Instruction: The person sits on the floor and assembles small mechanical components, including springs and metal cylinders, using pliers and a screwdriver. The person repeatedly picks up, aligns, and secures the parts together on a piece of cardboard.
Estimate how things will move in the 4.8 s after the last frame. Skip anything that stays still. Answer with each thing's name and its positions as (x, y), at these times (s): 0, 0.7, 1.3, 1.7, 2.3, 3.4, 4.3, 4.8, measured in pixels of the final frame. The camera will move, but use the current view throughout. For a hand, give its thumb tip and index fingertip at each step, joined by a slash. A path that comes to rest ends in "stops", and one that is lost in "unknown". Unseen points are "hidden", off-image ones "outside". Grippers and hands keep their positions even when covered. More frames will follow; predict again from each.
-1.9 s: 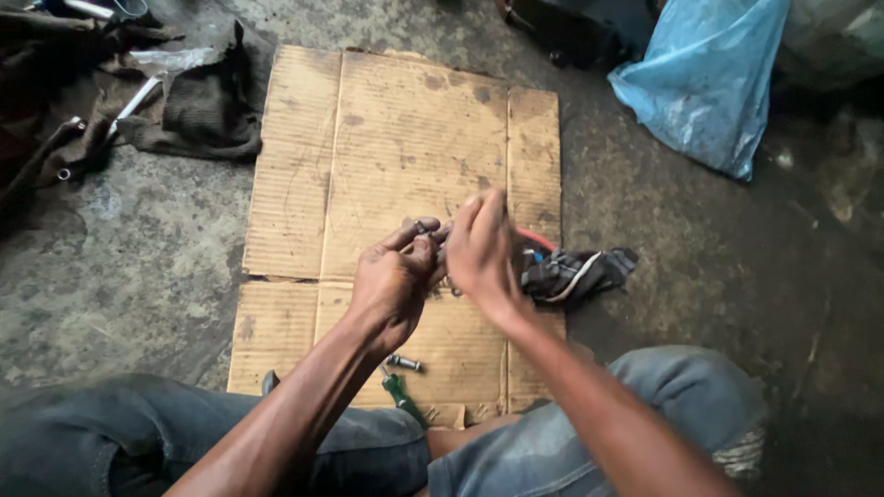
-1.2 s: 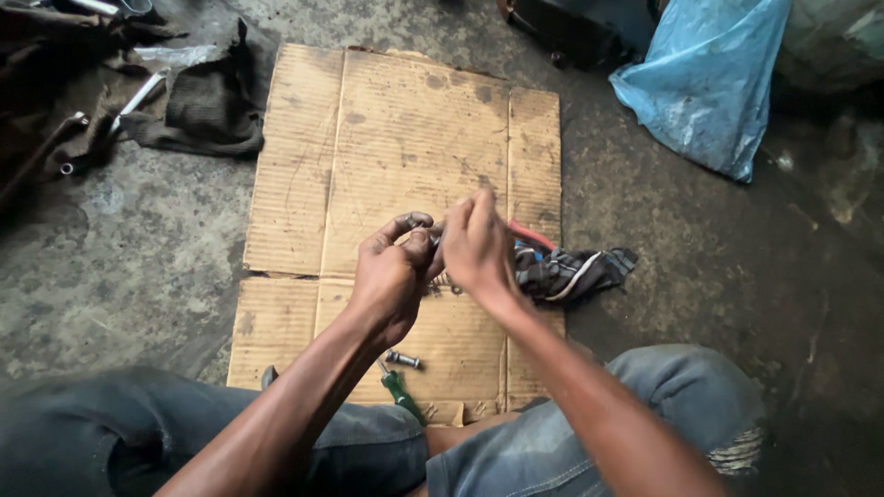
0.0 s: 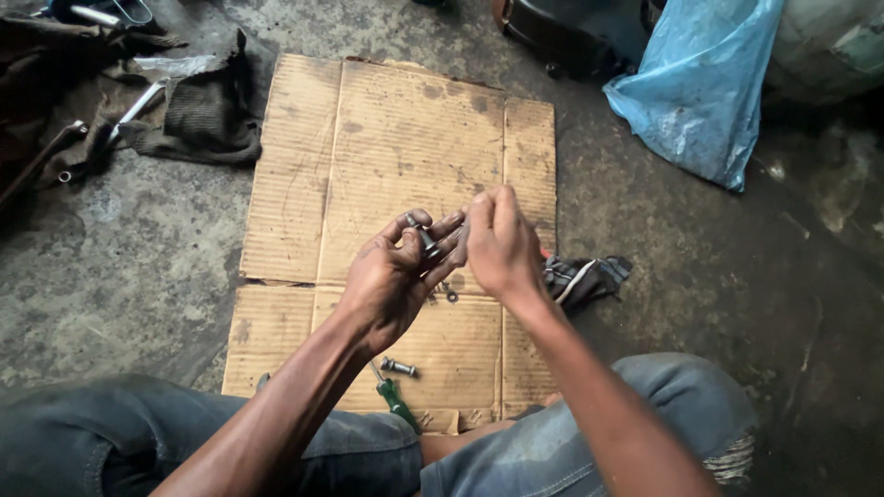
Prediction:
folded strip of brown sandpaper: (463, 240) (453, 249) (453, 251) (452, 251) hidden (439, 243) hidden hidden
left hand: (425, 229)/(430, 219) (426, 235)/(443, 218) (429, 244)/(438, 232) (429, 247)/(436, 233) (429, 239)/(440, 227) (418, 227)/(423, 221) (413, 222)/(417, 213) (419, 228)/(416, 220)
right hand: (483, 194)/(482, 204) (469, 203)/(476, 215) (475, 195)/(480, 204) (471, 200)/(474, 212) (479, 183)/(486, 188) (457, 243)/(435, 234) (441, 254)/(424, 253) (443, 250)/(427, 225)

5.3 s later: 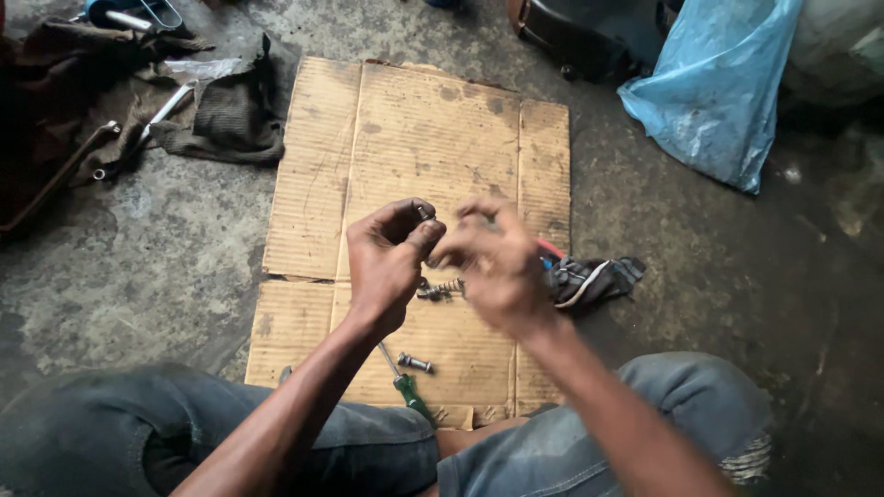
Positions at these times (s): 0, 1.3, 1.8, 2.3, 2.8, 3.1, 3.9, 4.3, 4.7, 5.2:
left hand: (438, 224)/(434, 214) (422, 217)/(426, 209) (427, 213)/(431, 201) (426, 222)/(426, 208) (422, 221)/(424, 206) (422, 216)/(426, 203) (421, 220)/(422, 207) stops
right hand: (459, 253)/(441, 253) (476, 217)/(466, 211) (475, 216)/(476, 207) (450, 241)/(442, 232) (446, 241)/(419, 238) (463, 215)/(459, 207) (448, 255)/(428, 240) (461, 246)/(431, 239) (451, 243)/(439, 230) (430, 271)/(422, 266)

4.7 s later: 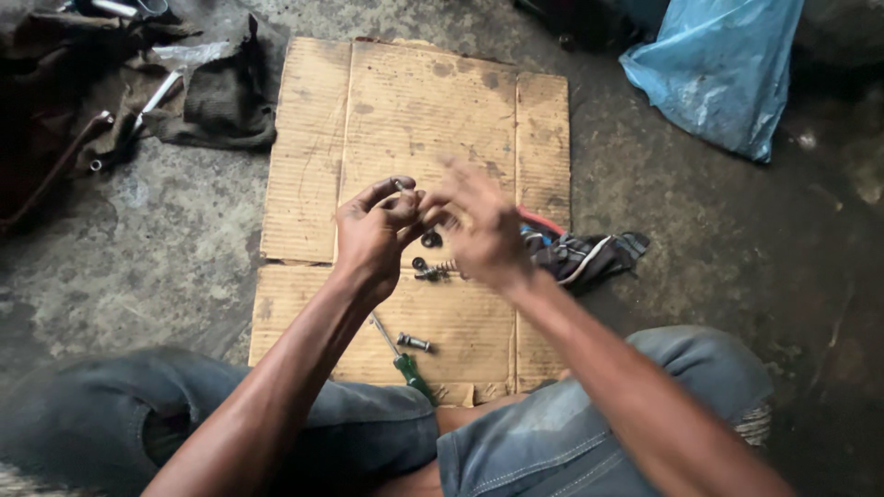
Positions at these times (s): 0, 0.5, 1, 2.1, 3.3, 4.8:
right hand: (440, 212)/(428, 199) (418, 239)/(410, 233) (435, 216)/(422, 205) (484, 166)/(480, 154) (436, 220)/(421, 221) (451, 205)/(434, 207)

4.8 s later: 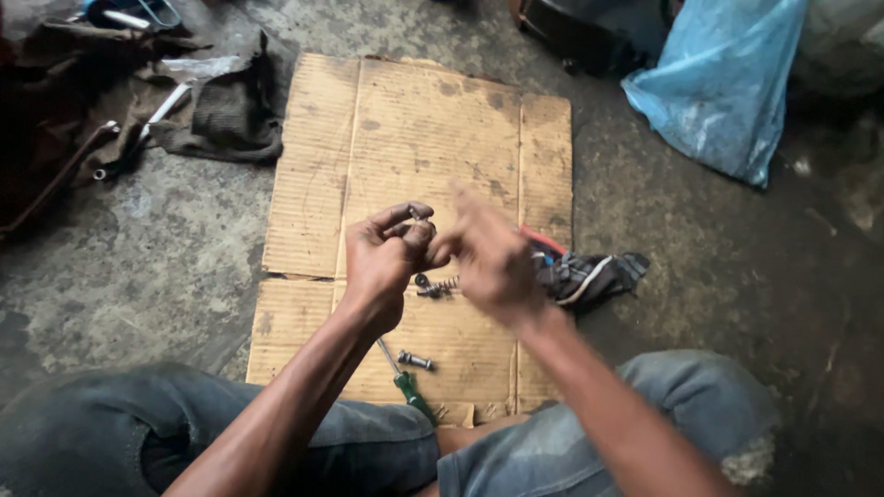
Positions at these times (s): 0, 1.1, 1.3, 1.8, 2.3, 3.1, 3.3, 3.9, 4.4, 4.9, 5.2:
small silver metal piston: (420, 222) (418, 219) (419, 222) (417, 220) (414, 223) (429, 223) (420, 218) (424, 219) (426, 234) (441, 238) (440, 236)
folded strip of brown sandpaper: hidden hidden (480, 207) hidden hidden (457, 215) hidden hidden hidden (497, 199) (467, 211)
left hand: (422, 225)/(427, 213) (422, 215)/(428, 207) (413, 210)/(424, 203) (426, 217)/(429, 208) (426, 220)/(429, 215) (425, 227)/(430, 208) (424, 226)/(433, 210) (426, 221)/(433, 213) (420, 230)/(433, 221) (437, 241)/(450, 221) (442, 240)/(450, 223)
right hand: (460, 231)/(443, 234) (462, 239)/(437, 220) (495, 197)/(491, 196) (434, 246)/(434, 238) (456, 251)/(434, 235) (466, 215)/(458, 206) (445, 236)/(431, 229) (467, 253)/(436, 239) (483, 221)/(467, 214) (501, 194)/(492, 190) (477, 213)/(468, 203)

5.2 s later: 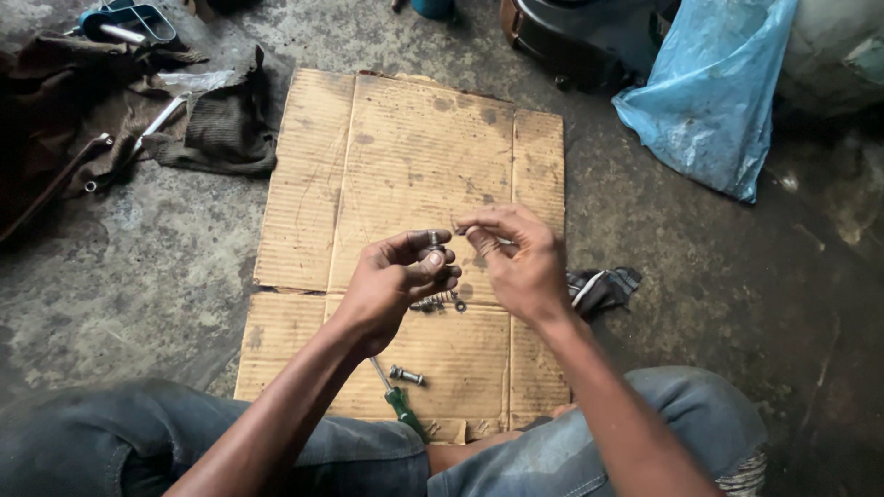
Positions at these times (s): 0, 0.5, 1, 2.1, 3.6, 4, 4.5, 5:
small silver metal piston: (437, 254) (428, 251) (418, 242) (404, 248) (400, 245) (400, 247) (409, 251) (422, 243)
folded strip of brown sandpaper: (463, 231) (473, 258) (462, 246) (434, 253) hidden (441, 247) (479, 226) (454, 243)
left hand: (438, 259)/(446, 241) (431, 248)/(440, 254) (421, 232)/(424, 243) (418, 248)/(417, 254) (412, 253)/(409, 254) (411, 255)/(409, 254) (411, 238)/(404, 247) (416, 232)/(420, 231)
right hand: (473, 232)/(464, 223) (476, 229)/(473, 233) (472, 228)/(461, 215) (423, 273)/(420, 257) (416, 295)/(411, 286) (422, 264)/(418, 254) (466, 247)/(466, 230) (464, 244)/(457, 233)

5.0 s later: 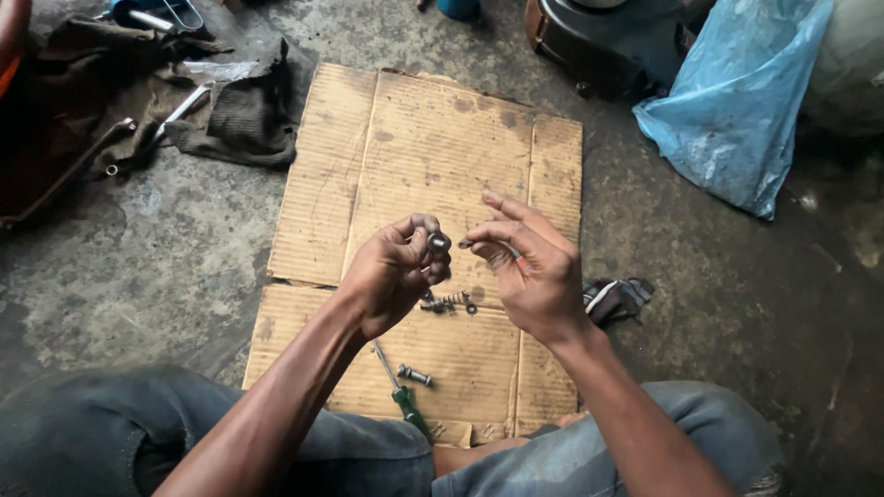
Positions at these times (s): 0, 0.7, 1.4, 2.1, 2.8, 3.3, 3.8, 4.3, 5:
small silver metal piston: (437, 242) (422, 244) (424, 242) (419, 242) (421, 238) (437, 233) (437, 228) (423, 218) (428, 221)
folded strip of brown sandpaper: (470, 243) (449, 251) hidden hidden hidden (471, 241) (458, 243) (429, 256) (431, 256)
left hand: (432, 230)/(435, 230) (428, 245)/(430, 239) (424, 253)/(428, 242) (416, 253)/(421, 240) (429, 241)/(429, 234) (439, 233)/(432, 216) (430, 228)/(436, 207) (427, 234)/(427, 206) (429, 228)/(436, 206)
right hand: (480, 245)/(474, 233) (444, 256)/(446, 239) (440, 272)/(440, 262) (438, 252)/(440, 233) (427, 294)/(425, 284) (476, 244)/(479, 228) (436, 268)/(441, 253) (418, 281)/(420, 276) (433, 275)/(434, 264)

